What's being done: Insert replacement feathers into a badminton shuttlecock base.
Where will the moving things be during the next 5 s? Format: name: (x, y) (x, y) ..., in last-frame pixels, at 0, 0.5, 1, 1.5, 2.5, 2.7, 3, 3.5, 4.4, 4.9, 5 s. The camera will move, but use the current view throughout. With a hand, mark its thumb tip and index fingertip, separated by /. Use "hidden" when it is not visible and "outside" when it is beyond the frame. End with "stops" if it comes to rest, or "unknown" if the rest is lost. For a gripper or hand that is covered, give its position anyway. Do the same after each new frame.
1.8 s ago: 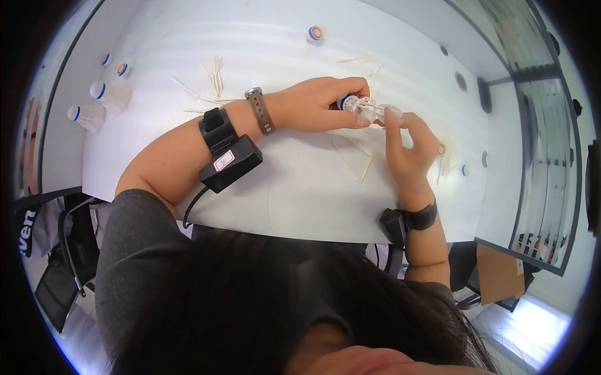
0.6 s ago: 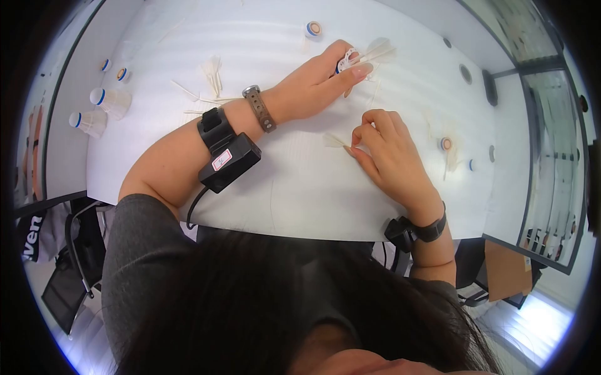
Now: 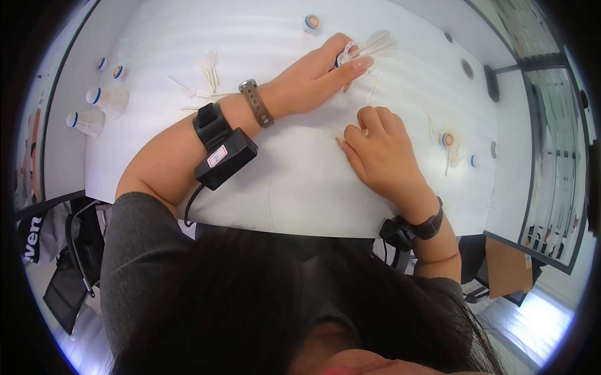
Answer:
shuttlecock base with white plastic cage and blue band: (347, 56) (348, 57) (341, 66) (339, 62) (346, 72) (345, 71) (346, 70) (353, 74) stops
white feather: (355, 130) (366, 121) (377, 111) (386, 109) (393, 99) (392, 97) (396, 98) (396, 103) (399, 101) (402, 109) (400, 103)
left hand: (367, 64)/(355, 64) (367, 70)/(357, 65) (375, 103)/(357, 88) (373, 94)/(349, 84) (371, 106)/(358, 98) (372, 104)/(350, 89) (372, 107)/(365, 92) (370, 101)/(366, 78) (362, 108)/(362, 76) stops
right hand: (346, 146)/(355, 139) (354, 141)/(366, 140) (375, 115)/(379, 115) (404, 100)/(399, 93) (417, 92)/(414, 79) (409, 90)/(389, 82) (397, 93)/(385, 92) (394, 108)/(396, 94) stops

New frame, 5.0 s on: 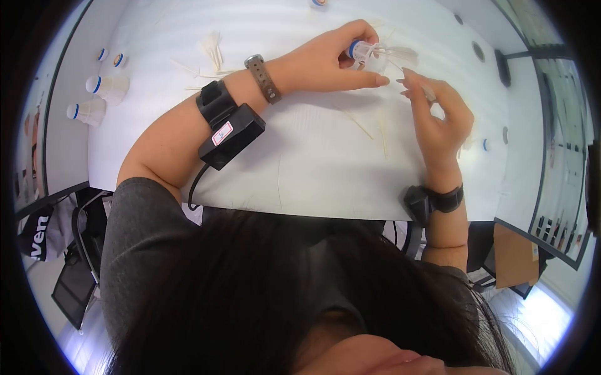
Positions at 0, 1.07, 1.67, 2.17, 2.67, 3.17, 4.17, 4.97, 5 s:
shuttlecock base with white plastic cage and blue band: (365, 53) (370, 64) (369, 65) (367, 65) (367, 69) (370, 63) stops
white feather: (414, 79) (401, 78) (399, 77) (397, 79) (396, 81) (401, 71) stops
left hand: (379, 84)/(374, 52) (373, 92)/(377, 60) (370, 95)/(376, 61) (369, 94)/(376, 62) (367, 96)/(378, 61) (374, 92)/(377, 55) (371, 89)/(378, 54) (373, 85)/(377, 50) (374, 85)/(377, 50)
right hand: (408, 81)/(408, 73) (391, 81)/(393, 82) (389, 82)/(390, 86) (389, 83)/(390, 86) (387, 85)/(385, 87) (396, 80)/(397, 83) (392, 81)/(394, 88) (395, 82)/(406, 85) (396, 82)/(407, 86)

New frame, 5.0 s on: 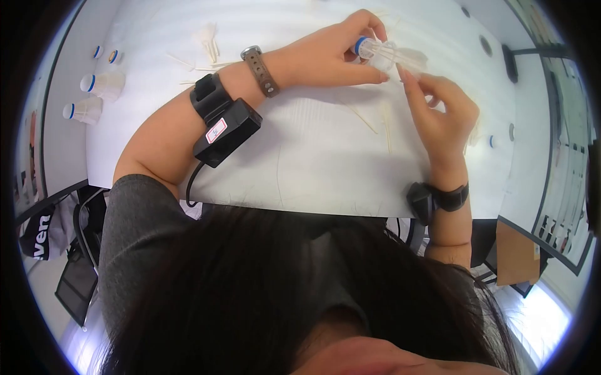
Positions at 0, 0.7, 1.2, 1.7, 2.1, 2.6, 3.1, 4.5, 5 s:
shuttlecock base with white plastic cage and blue band: (373, 51) (369, 29) (370, 29) (370, 31) (369, 31) (369, 30) (359, 44) (375, 37) (370, 45)
white feather: (362, 119) (362, 119) (360, 110) (357, 104) (351, 101) (380, 103) (388, 89) (431, 79) (427, 79)
left hand: (378, 78)/(381, 41) (388, 48)/(382, 48) (386, 51)/(383, 43) (386, 52)/(383, 40) (393, 55)/(380, 40) (383, 53)/(382, 44) (384, 91)/(376, 76) (389, 49)/(392, 37) (382, 71)/(390, 51)
right hand: (402, 75)/(414, 79) (374, 127)/(414, 132) (381, 128)/(396, 120) (356, 117)/(375, 122) (360, 120)/(377, 127) (376, 116)/(393, 131) (376, 109)/(392, 122) (420, 75)/(418, 57) (414, 74)/(412, 66)

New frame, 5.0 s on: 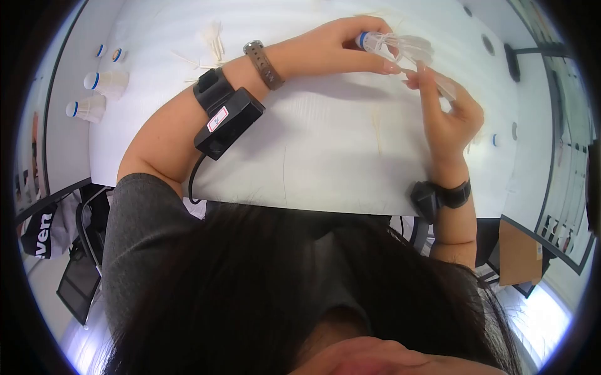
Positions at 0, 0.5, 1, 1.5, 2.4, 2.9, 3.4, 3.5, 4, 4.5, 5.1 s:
shuttlecock base with white plastic cage and blue band: (375, 43) (375, 44) (374, 46) (376, 49) (379, 55) (376, 53) (379, 55) (376, 53) (377, 51) (376, 52) (376, 57)
white feather: (432, 77) (423, 80) (426, 75) (418, 73) (415, 68) (411, 73) stops
left hand: (387, 70)/(395, 49) (386, 70)/(394, 49) (384, 70)/(392, 48) (383, 77)/(391, 51) (385, 31)/(394, 45) (382, 30)/(390, 47) (384, 34)/(393, 43) (384, 33)/(393, 42) (383, 36)/(391, 36) (380, 37)/(392, 45) (381, 38)/(386, 54)
right hand: (419, 72)/(417, 64) (412, 74)/(414, 68) (414, 73)/(408, 72) (404, 74)/(413, 77) (426, 69)/(426, 82) (415, 75)/(419, 87) (413, 78)/(422, 93) (413, 77)/(421, 92) (412, 77)/(419, 90) (411, 76)/(417, 89) (416, 77)/(415, 87)

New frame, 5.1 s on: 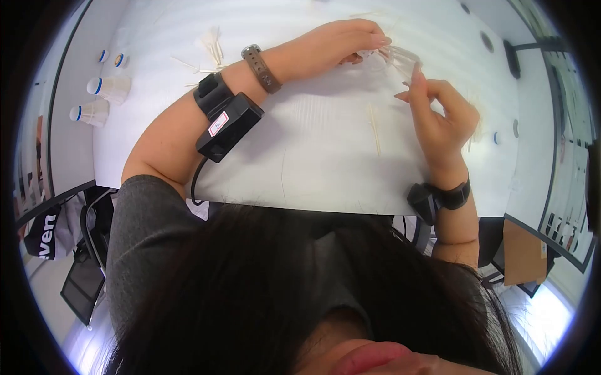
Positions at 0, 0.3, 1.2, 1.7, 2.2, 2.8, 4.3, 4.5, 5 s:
shuttlecock base with white plastic cage and blue band: (373, 57) (372, 57) (377, 58) (375, 60) (377, 64) (371, 62) (357, 22) (355, 20) (342, 4)
left hand: (377, 38)/(383, 54) (377, 36)/(383, 52) (382, 42)/(384, 53) (383, 43)/(388, 49) (386, 45)/(381, 61) (381, 41)/(373, 65) (378, 36)/(379, 23) (375, 31)/(379, 23) (362, 11)/(367, 9)
right hand: (413, 76)/(412, 86) (413, 73)/(409, 76) (395, 71)/(394, 73) (390, 70)/(389, 79) (394, 70)/(395, 85) (408, 62)/(408, 75) (367, 106)/(381, 86) (361, 112)/(369, 83) (362, 79)/(382, 45)

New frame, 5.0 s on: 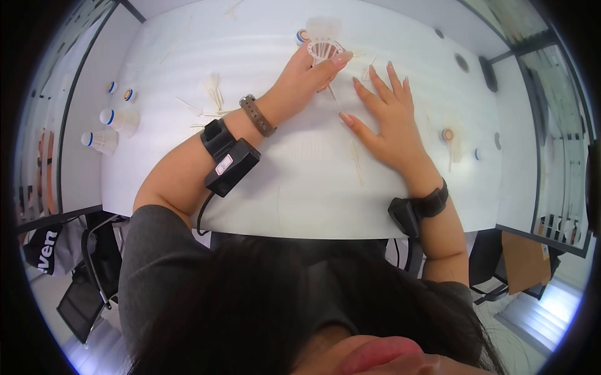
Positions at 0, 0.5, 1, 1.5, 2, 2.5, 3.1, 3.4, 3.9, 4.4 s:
shuttlecock base with white plastic cage and blue band: (324, 53) (310, 52) (311, 53) (313, 53) (316, 55) (323, 62) (335, 82) (336, 90) (343, 79) (345, 91)
white feather: hidden hidden hidden hidden hidden (410, 83) (365, 109) (365, 112) (395, 102) (390, 99)
left hand: (341, 59)/(345, 55) (337, 62)/(321, 50) (335, 61)/(324, 51) (343, 65)/(324, 53) (346, 68)/(327, 55) (353, 79)/(338, 73) (367, 107)/(356, 103) (363, 110)/(357, 106) (355, 94)/(361, 70) (361, 111)/(361, 82)
right hand: (345, 119)/(361, 86) (344, 137)/(348, 105) (385, 114)/(394, 103) (407, 125)/(429, 123) (403, 125)/(429, 112) (404, 108)/(413, 91) (371, 122)/(375, 120) (358, 125)/(366, 124) (386, 99)/(381, 92) (387, 99)/(380, 95)

